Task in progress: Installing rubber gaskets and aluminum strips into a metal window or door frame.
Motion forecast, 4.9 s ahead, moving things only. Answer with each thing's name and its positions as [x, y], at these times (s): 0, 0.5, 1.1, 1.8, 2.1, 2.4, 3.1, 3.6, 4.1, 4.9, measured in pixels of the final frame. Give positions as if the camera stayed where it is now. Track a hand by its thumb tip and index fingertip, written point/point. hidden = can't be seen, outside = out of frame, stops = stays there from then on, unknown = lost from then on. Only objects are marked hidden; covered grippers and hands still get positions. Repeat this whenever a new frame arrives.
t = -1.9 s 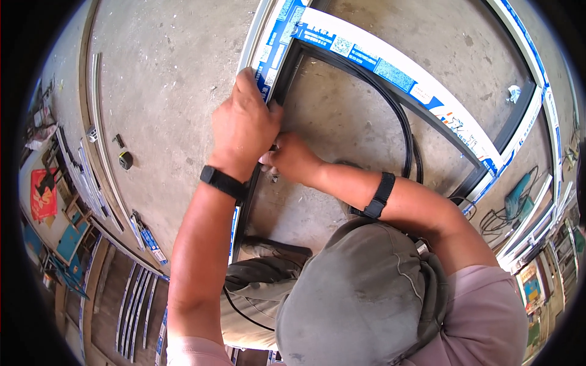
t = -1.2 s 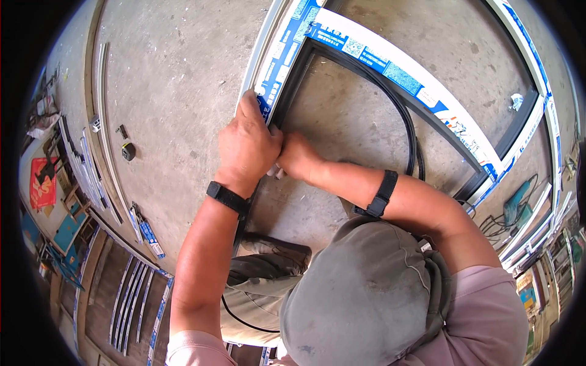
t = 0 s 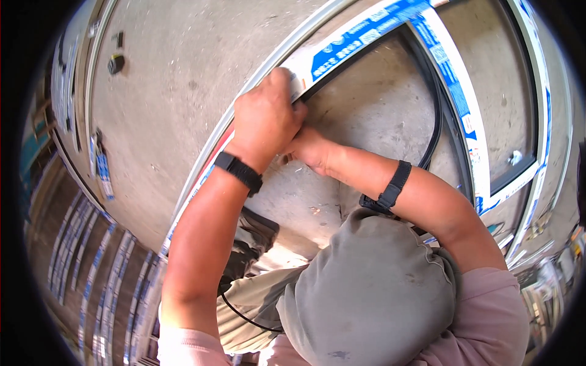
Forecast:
black rubber gasket strip: [305, 98] [256, 158] [259, 147] [250, 155] stops
left hand: [295, 103]/[282, 78] [304, 106]/[290, 80] [241, 164]/[247, 158] [242, 162]/[243, 157] [239, 162]/[240, 156] [242, 161]/[244, 157] [244, 157]/[244, 151] stops
right hand: [267, 148]/[263, 138] [275, 134]/[271, 126] [276, 131]/[274, 131] [278, 142]/[286, 143] [276, 121]/[242, 112] [284, 117]/[252, 103] [279, 123]/[246, 112] [288, 116]/[259, 101] [303, 102]/[272, 88] [376, 42]/[338, 25]

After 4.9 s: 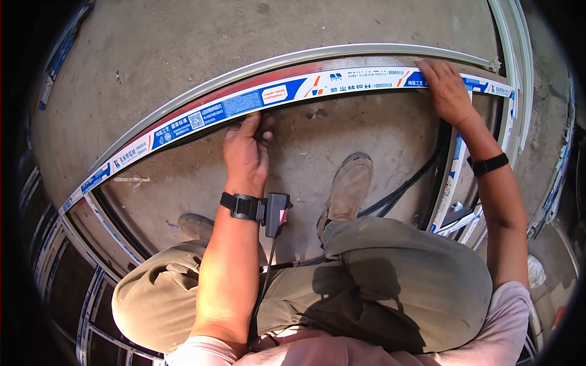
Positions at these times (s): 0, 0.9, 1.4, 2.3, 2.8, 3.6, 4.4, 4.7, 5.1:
black rubber gasket strip: [256, 113] [207, 128] [198, 131] [192, 138] [200, 135] stops
left hand: [254, 110]/[253, 105] [195, 130]/[196, 125] [198, 128]/[202, 122] [181, 138]/[173, 119] [196, 136]/[184, 120] [175, 138]/[176, 119] [160, 146]/[163, 124] [147, 147]/[150, 132] [153, 152]/[151, 133]
right hand: [424, 85]/[416, 60] [389, 85]/[379, 57] [220, 125]/[201, 102] [209, 120]/[205, 109] [209, 129]/[204, 109] [226, 112]/[206, 99] [248, 105]/[222, 92] [260, 98]/[234, 87] [266, 99]/[245, 85]

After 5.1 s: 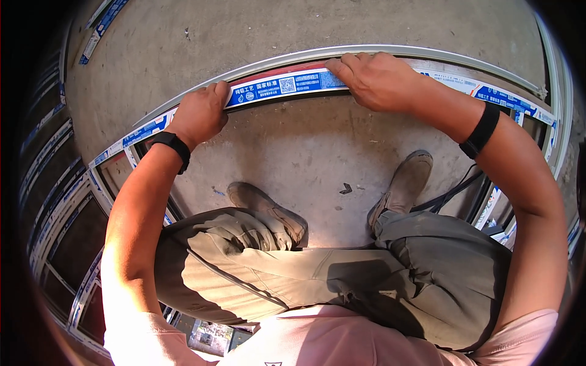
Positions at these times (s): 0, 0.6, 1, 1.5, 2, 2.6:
black rubber gasket strip: [282, 99] [320, 93] [358, 90] [382, 91] [353, 100] [353, 100]
left hand: [219, 112]/[222, 92] [281, 98]/[286, 70] [338, 90]/[340, 68] [370, 91]/[365, 69] [302, 102]/[307, 72] [265, 100]/[284, 71]
right hand: [355, 81]/[335, 64] [373, 80]/[347, 58] [387, 85]/[367, 60] [396, 86]/[381, 65] [468, 100]/[463, 76] [493, 213]/[512, 208]

